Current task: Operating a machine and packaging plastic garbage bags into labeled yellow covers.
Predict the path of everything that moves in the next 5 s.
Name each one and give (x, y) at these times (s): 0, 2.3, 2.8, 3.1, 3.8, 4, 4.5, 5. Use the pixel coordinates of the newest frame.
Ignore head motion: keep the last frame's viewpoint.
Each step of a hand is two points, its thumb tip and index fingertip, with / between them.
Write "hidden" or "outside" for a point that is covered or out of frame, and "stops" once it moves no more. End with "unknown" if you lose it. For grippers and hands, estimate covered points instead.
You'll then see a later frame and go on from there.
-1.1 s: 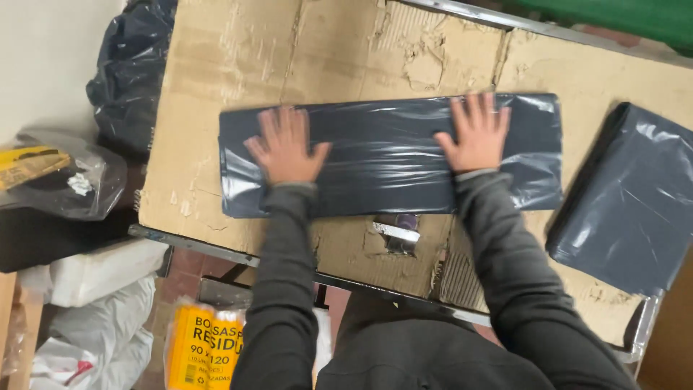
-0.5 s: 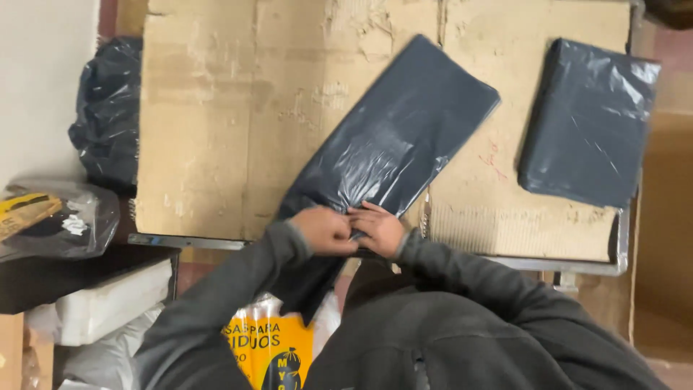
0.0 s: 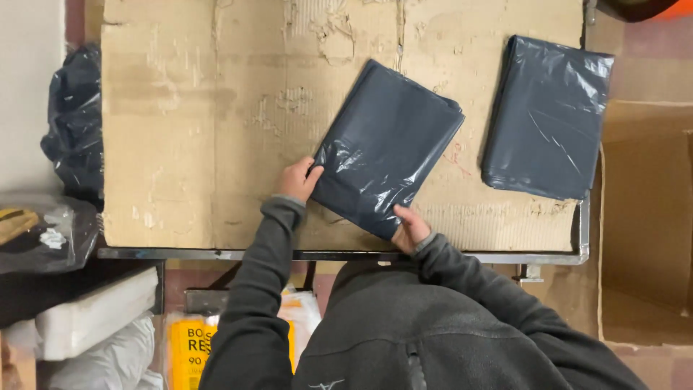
folded black garbage bags: (388, 147) (393, 112) (417, 171) (407, 184) (386, 169) (383, 181) (378, 175) (374, 186)
yellow printed plastic cover: hidden (111, 348) (211, 139) (227, 134) (229, 141) stops
left hand: (321, 169)/(315, 166) (125, 373)/(118, 386) (271, 161)/(264, 148) (276, 164)/(276, 160) (272, 188)/(269, 182) (272, 183)/(272, 181) (274, 177)/(274, 176) (271, 174)/(266, 174)
right hand: (401, 202)/(382, 197) (455, 104)/(455, 97) (469, 172)/(466, 157) (467, 191)/(462, 173) (437, 174)/(433, 159) (435, 184)/(430, 169) (428, 176)/(423, 165) (423, 184)/(417, 171)

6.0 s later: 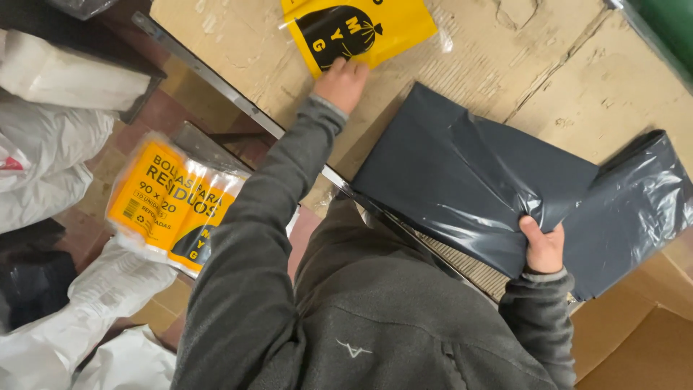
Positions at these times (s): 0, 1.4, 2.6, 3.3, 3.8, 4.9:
folded black garbage bags: (471, 177) (440, 166) (375, 131) (374, 148) (372, 155) hidden
yellow printed plastic cover: (357, 27) (359, 32) outside outside (373, 15) (442, 159)
left hand: (358, 74)/(359, 66) (352, 92)/(361, 75) (312, 85)/(310, 68) (309, 111)/(315, 88) (304, 126)/(312, 107) (421, 240)/(431, 243)
right hand: (527, 217)/(530, 201) (495, 193)/(497, 174) (446, 77)/(443, 74) (440, 90)/(441, 78) (437, 120)/(441, 121) (444, 178)/(395, 184)

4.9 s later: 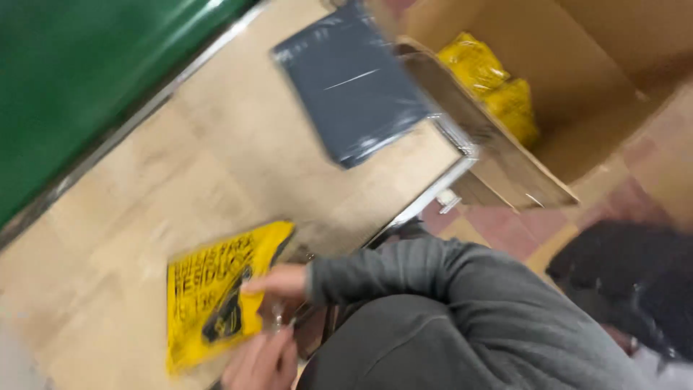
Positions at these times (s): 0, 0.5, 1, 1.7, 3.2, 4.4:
folded black garbage bags: (349, 87) (349, 87) (349, 87) (359, 86) (319, 144) (317, 144)
yellow printed plastic cover: (222, 295) (640, 87) (603, 61) (559, 86) hidden hidden
right hand: (252, 279)/(260, 310) (645, 141)/(620, 129) (601, 66)/(587, 76) (537, 110)/(537, 113) (367, 151)/(363, 138) (362, 156)/(360, 147)

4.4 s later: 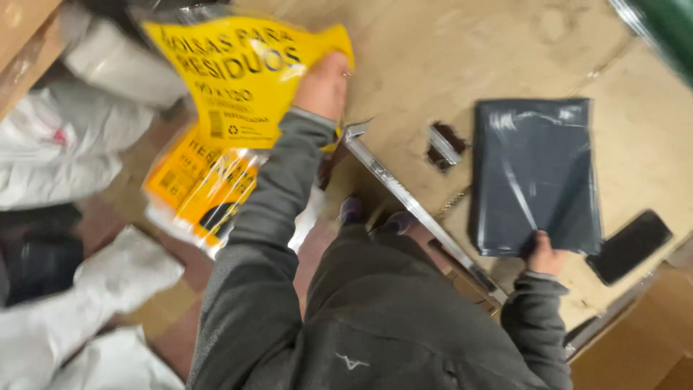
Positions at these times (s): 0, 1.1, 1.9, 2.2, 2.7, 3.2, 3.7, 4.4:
folded black garbage bags: (535, 175) (513, 208) (481, 217) (481, 221) (480, 217) (480, 218) (453, 204) (412, 144)
yellow printed plastic cover: (247, 78) (386, 23) (409, 25) (406, 27) (405, 24) (403, 26) (409, 26) (404, 6)
left hand: (337, 76)/(340, 69) (476, 70)/(458, 66) (439, 112)/(445, 100) (430, 122)/(433, 97) (414, 124)/(420, 105) (423, 100)/(420, 89) (411, 103)/(415, 90) (354, 86)/(351, 70)
right hand: (545, 232)/(551, 228) (557, 256)/(563, 241) (541, 253)/(540, 238) (546, 253)/(545, 236) (551, 245)/(546, 226) (552, 246)/(547, 229) (526, 221)/(516, 207) (460, 216)/(441, 208)

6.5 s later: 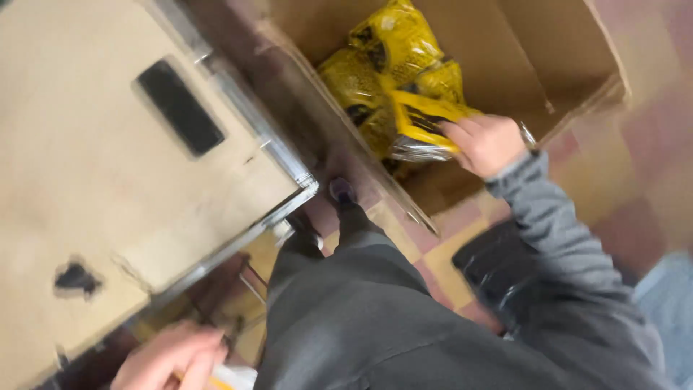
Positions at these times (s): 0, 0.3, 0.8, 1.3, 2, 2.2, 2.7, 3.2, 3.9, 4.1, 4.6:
stack of yellow printed covers: outside outside outside (187, 371) (197, 380) outside (187, 388) (188, 389) (190, 384) (190, 383) (193, 388)
right hand: (453, 160)/(446, 137) (438, 205)/(429, 196) outside (148, 385)/(125, 377) (159, 387)/(143, 372) outside outside outside outside outside outside

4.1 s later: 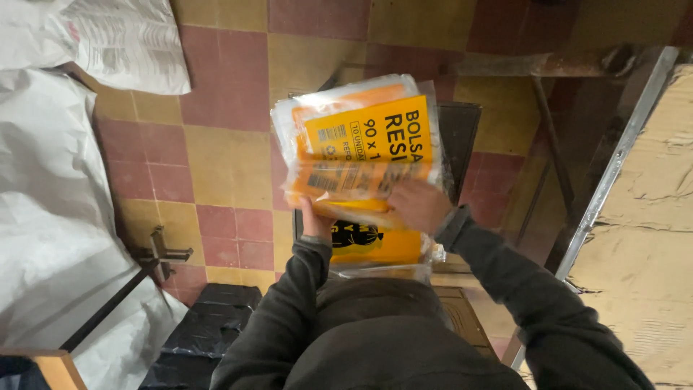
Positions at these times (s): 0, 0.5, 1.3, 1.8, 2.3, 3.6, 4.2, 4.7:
stack of yellow printed covers: (366, 173) (356, 174) (358, 184) (351, 188) (357, 189) (352, 220) (353, 222) (369, 213)
left hand: (308, 196)/(327, 191) (329, 196)/(327, 189) (326, 202)/(329, 199) (325, 205)/(327, 200) (321, 220)/(324, 215) (347, 232)/(344, 226) (344, 228)/(338, 217) (339, 226)/(337, 224)
right hand: (395, 200)/(396, 194) (386, 135)/(383, 105) (383, 144)/(381, 116) (388, 160)/(383, 150) (387, 217)/(387, 216) (376, 227)/(374, 204) (375, 231)/(373, 197) (441, 216)/(434, 188)

